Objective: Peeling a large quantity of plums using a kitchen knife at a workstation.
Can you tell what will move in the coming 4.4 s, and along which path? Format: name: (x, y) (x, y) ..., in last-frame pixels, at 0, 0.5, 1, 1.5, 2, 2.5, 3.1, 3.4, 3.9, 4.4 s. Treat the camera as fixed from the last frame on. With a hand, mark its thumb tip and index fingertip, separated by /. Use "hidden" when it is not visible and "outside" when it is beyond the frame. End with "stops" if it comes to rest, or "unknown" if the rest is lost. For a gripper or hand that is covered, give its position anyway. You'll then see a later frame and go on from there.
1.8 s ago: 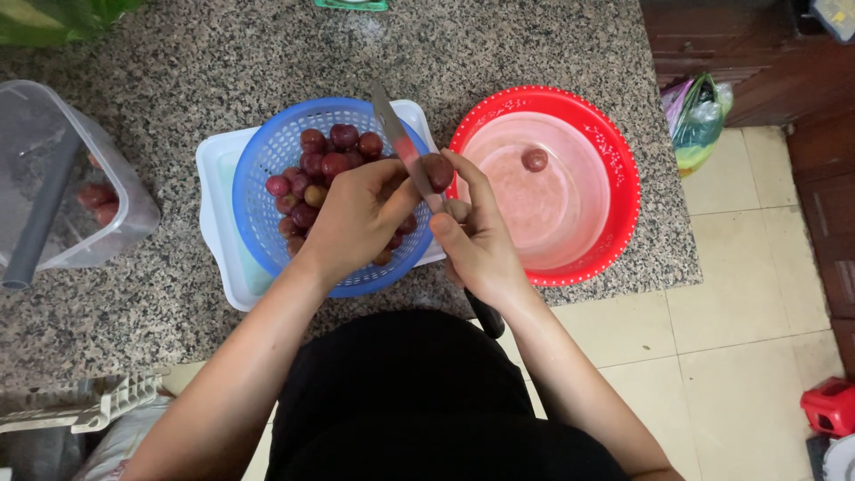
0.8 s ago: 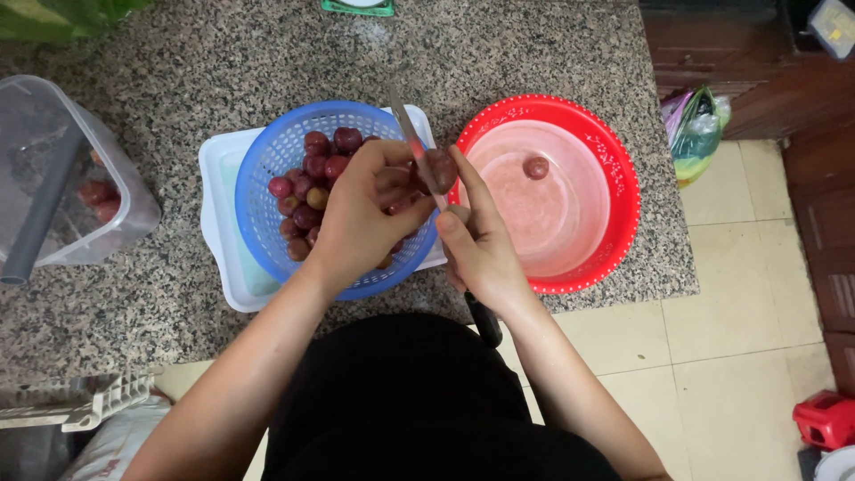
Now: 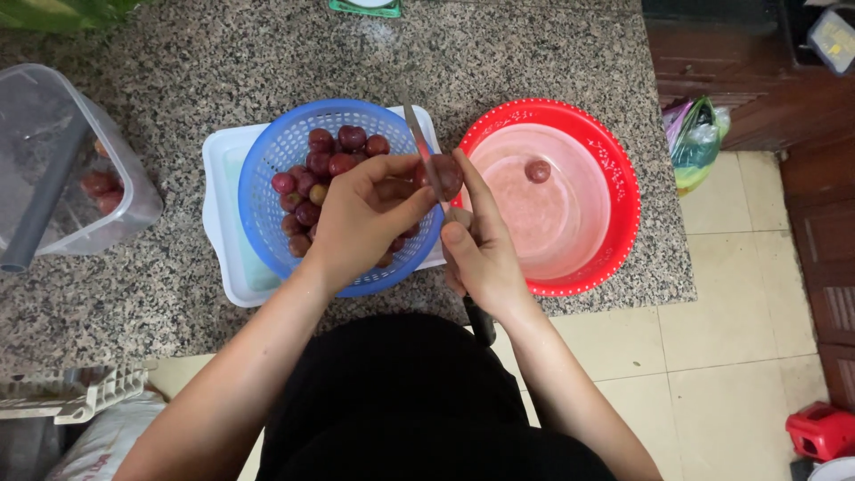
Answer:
kitchen knife with black handle: (445, 211) (454, 214) (448, 217) (451, 215) (457, 214) (453, 212) (499, 223) (604, 268) (623, 273) (579, 246)
dark red plum: (441, 176) (441, 182) (439, 184) (441, 178) (438, 183) (434, 179) (441, 168) (513, 188) (498, 161) (517, 167)
left hand: (429, 193)/(430, 164) (432, 212)/(430, 163) (429, 198)/(435, 171) (435, 205)/(427, 155) (442, 216)/(426, 159) (431, 202)/(423, 157) (448, 179)/(450, 163) (506, 167)/(515, 188) (495, 140)/(503, 162) (433, 127)/(443, 133)
right hand: (445, 223)/(463, 157) (453, 212)/(458, 157) (459, 239)/(463, 156) (460, 238)/(462, 153) (469, 234)/(458, 159) (468, 222)/(456, 157) (516, 218)/(498, 185) (656, 226)/(582, 225) (674, 236)/(609, 235) (587, 222)/(566, 201)

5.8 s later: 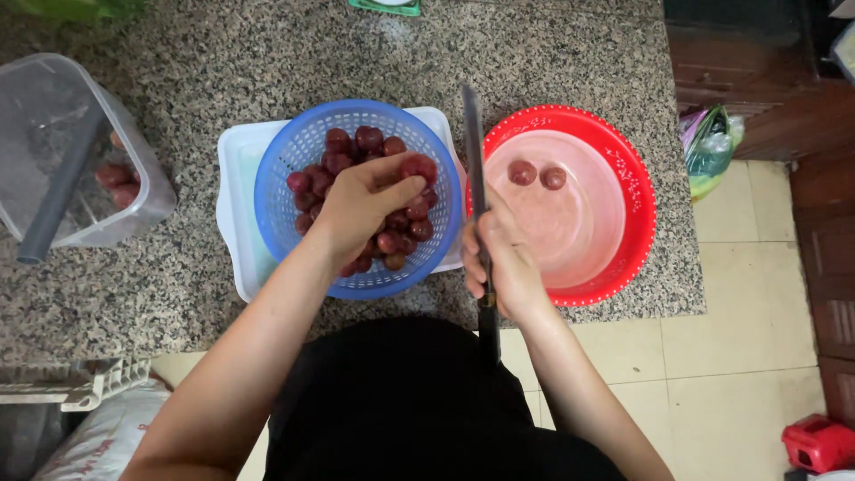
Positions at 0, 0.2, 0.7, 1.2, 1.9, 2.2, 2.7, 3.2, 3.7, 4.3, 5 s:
kitchen knife with black handle: (480, 218) (463, 217) (459, 214) (460, 210) (464, 205) (452, 213) (453, 212) (457, 212) (445, 220) (453, 222) (455, 219)
red plum: (418, 170) (432, 171) (435, 172) (440, 174) (445, 168) (442, 172) (430, 168) stops
left hand: (419, 183)/(427, 165) (428, 184)/(427, 164) (437, 187)/(436, 168) (441, 194)/(436, 171) (441, 198)/(434, 153) (423, 173)/(431, 176) (429, 194)/(420, 150) (430, 195)/(423, 145) (420, 186)/(421, 162) (426, 199)/(413, 150) (431, 200)/(415, 148)
right hand: (490, 213)/(476, 181) (473, 218)/(465, 168) (465, 219)/(465, 167) (468, 212)/(465, 166) (476, 210)/(469, 159) (458, 226)/(468, 159) (456, 233)/(458, 161) (467, 229)/(459, 157) (449, 252)/(455, 162) (469, 248)/(441, 188) (470, 243)/(435, 206)

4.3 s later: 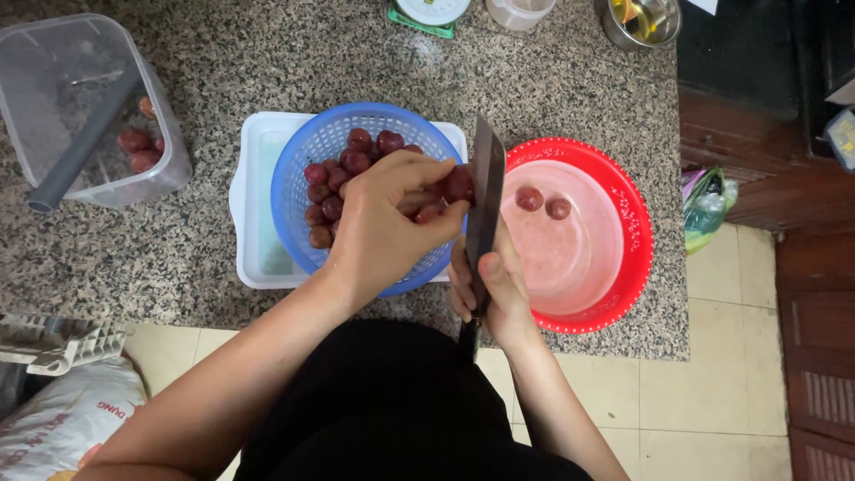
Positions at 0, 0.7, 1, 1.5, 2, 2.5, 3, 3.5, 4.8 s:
kitchen knife with black handle: (481, 235) (483, 232) (486, 231) (484, 231) (478, 227) (486, 222) (478, 222) (464, 227) (467, 223)
red plum: (461, 184) (465, 181) (467, 182) (467, 181) (464, 176) (427, 159) (447, 169) (443, 173) (449, 180)
left hand: (460, 209)/(453, 163) (465, 211)/(459, 160) (463, 210)/(463, 164) (457, 207)/(465, 166) (441, 200)/(461, 168) (419, 172)/(413, 131) (439, 178)/(451, 161) (437, 180)/(435, 160) (446, 203)/(438, 166)
right hand: (498, 260)/(469, 202) (499, 255)/(461, 218) (500, 253)/(465, 222) (500, 251)/(464, 233) (498, 249)/(463, 255) (506, 237)/(460, 226) (501, 228)/(462, 194) (477, 233)/(471, 178) (480, 228)/(472, 182)

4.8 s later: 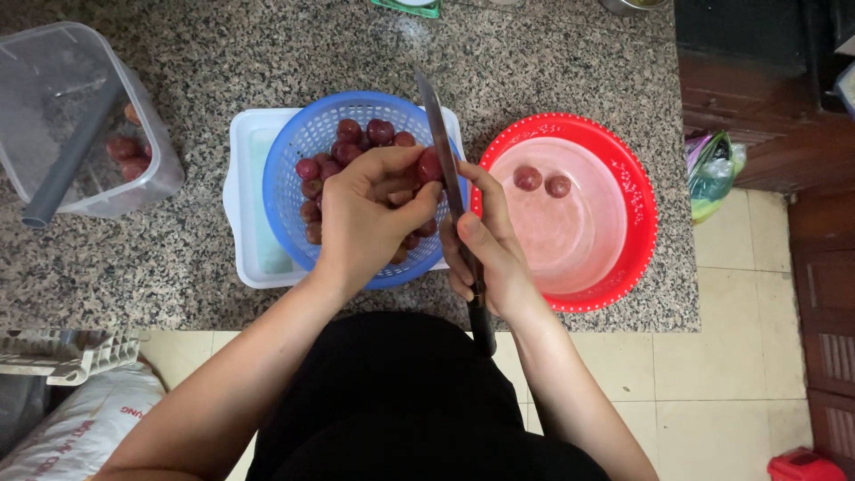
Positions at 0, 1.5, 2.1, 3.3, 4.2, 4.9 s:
kitchen knife with black handle: (456, 208) (462, 217) (463, 214) (457, 211) (473, 212) (466, 217)
red plum: (434, 166) (444, 166) (438, 167) (446, 162) (451, 161) (454, 174)
left hand: (433, 189)/(423, 151) (437, 188)/(433, 147) (440, 191)/(431, 143) (436, 183)/(431, 146) (434, 171)/(443, 145) (445, 191)/(452, 156)
right hand: (467, 213)/(459, 166) (469, 230)/(466, 161) (475, 228)/(459, 161) (463, 234)/(461, 159) (487, 243)/(460, 169) (473, 266)/(460, 173)

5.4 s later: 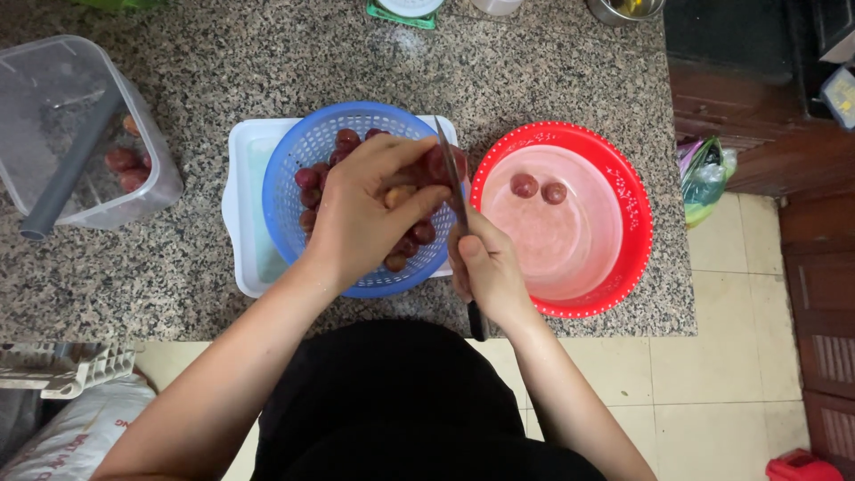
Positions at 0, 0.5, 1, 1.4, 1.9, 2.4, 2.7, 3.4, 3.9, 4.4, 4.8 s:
kitchen knife with black handle: (462, 220) (486, 224) (498, 223) (499, 221) (471, 226) (472, 223) (470, 223) (468, 223) (463, 218) (464, 213) (451, 231)
red plum: (446, 164) (416, 166) (429, 191) (441, 189) (441, 185) (442, 184) (442, 185) (446, 190) stops
left hand: (439, 198)/(434, 141) (415, 189)/(413, 139) (417, 203)/(428, 163) (438, 205)/(438, 170) (436, 196)/(435, 168) (438, 196)/(436, 172) (436, 193)/(440, 176) (439, 197)/(442, 191) (438, 199)/(442, 206) (446, 211)/(442, 199) (436, 208)/(434, 183)
right hand: (473, 247)/(442, 230) (503, 214)/(458, 191) (510, 216)/(471, 205) (517, 212)/(469, 201) (488, 229)/(467, 183) (493, 229)/(468, 181) (491, 229)/(467, 181) (486, 232)/(469, 179) (478, 229)/(466, 180) (474, 220)/(466, 178) (460, 229)/(460, 179)

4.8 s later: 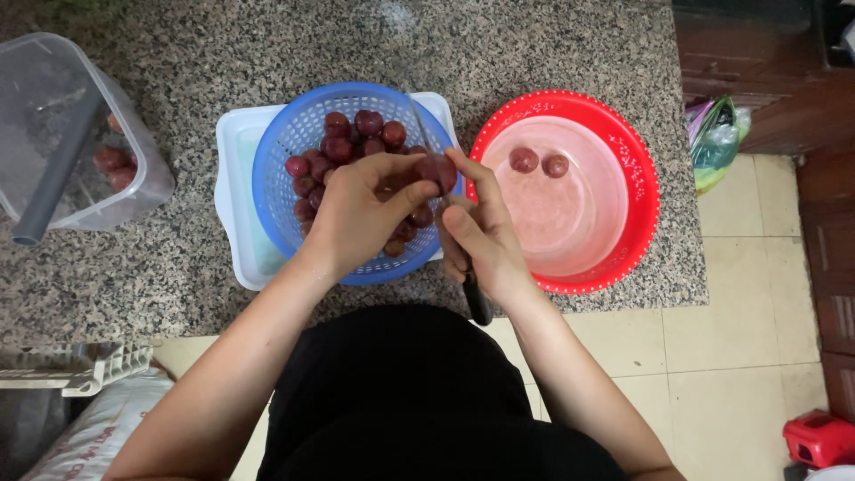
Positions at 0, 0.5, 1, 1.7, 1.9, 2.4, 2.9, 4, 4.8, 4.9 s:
kitchen knife with black handle: (444, 211) (428, 193) (436, 192) (426, 196) (430, 193) (430, 193) (458, 184) (441, 200) (575, 198) (606, 211)
red plum: (436, 174) (433, 176) (434, 170) (419, 155) (425, 160) (428, 164) (430, 159) (417, 157) (458, 160) (484, 170)
left hand: (427, 188)/(424, 161) (416, 184)/(426, 187) (425, 193)/(424, 162) (403, 167)/(413, 162) (406, 169)/(417, 169) (405, 169)/(418, 190) (430, 185)/(417, 139) (396, 150)/(415, 172) (445, 163)/(456, 173) (484, 177)/(487, 174)
right hand: (452, 209)/(452, 155) (438, 221)/(450, 159) (435, 204)/(450, 154) (424, 217)/(445, 148) (430, 212)/(450, 150) (434, 210)/(451, 161) (481, 155)/(441, 179) (444, 188)/(438, 148) (607, 169)/(546, 166) (648, 180)/(583, 175)

